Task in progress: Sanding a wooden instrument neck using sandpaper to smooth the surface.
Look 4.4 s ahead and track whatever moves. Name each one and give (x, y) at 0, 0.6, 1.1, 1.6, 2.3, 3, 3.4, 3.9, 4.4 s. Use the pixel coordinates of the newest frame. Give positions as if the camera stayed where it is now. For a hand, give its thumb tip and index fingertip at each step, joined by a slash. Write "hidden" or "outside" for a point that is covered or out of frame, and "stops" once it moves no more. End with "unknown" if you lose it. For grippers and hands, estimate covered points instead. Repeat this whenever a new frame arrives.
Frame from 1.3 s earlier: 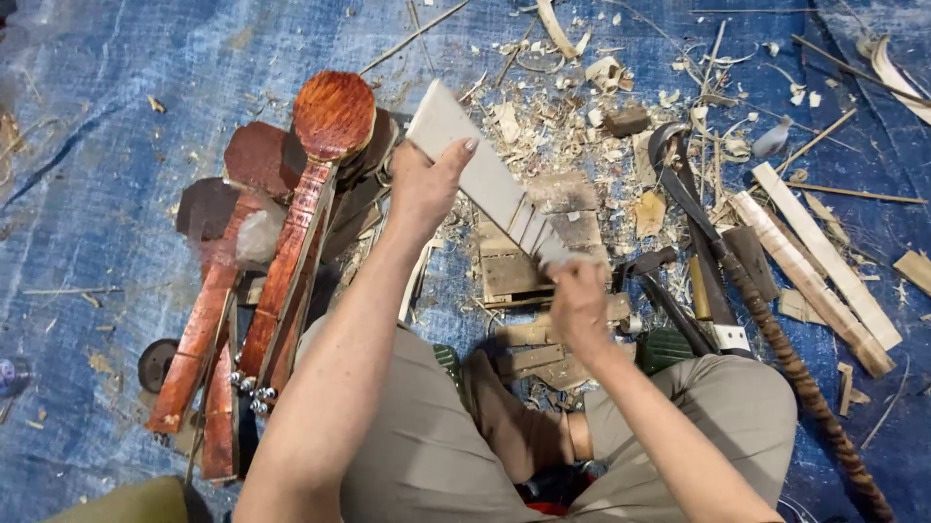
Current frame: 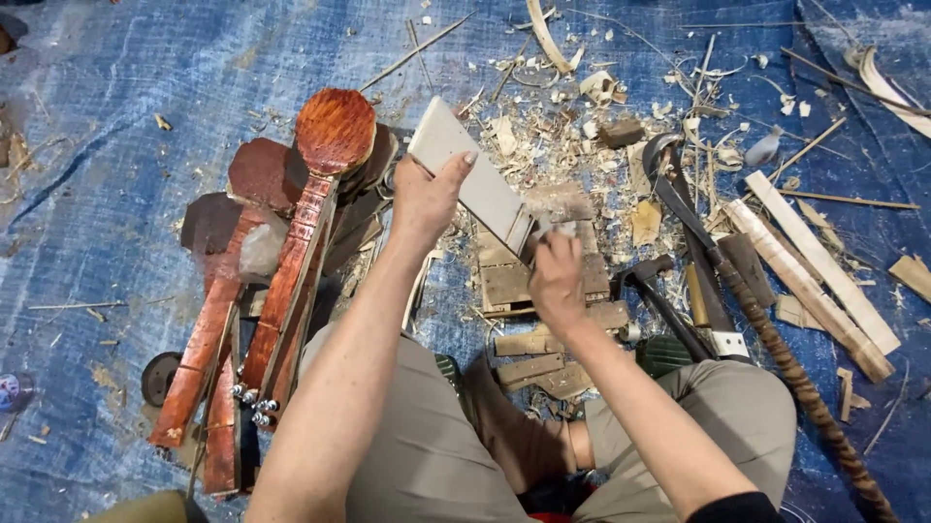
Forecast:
pale wooden instrument neck with frets: (477, 180) (551, 204) (692, 255) (571, 245) (541, 266) (530, 250) (536, 251) (546, 240) (531, 191)
folded dark red sandpaper: (535, 237) (585, 285) (658, 299) (586, 288) (562, 285) (538, 256) (554, 244) (556, 256) (543, 193)
left hand: (472, 160)/(460, 158) (481, 146)/(464, 145) (535, 226)/(534, 226) (562, 219)/(570, 189) (537, 211)/(542, 209) (518, 207)/(527, 208) (521, 207)/(528, 208) (528, 210)/(536, 198) (477, 156)/(492, 140)
right hand: (539, 248)/(533, 253) (617, 259)/(599, 265) (675, 261)/(685, 268) (578, 274)/(568, 259) (577, 273)/(579, 271) (544, 273)/(527, 255) (549, 263)/(535, 252) (558, 280)/(542, 270) (551, 221)/(537, 203)

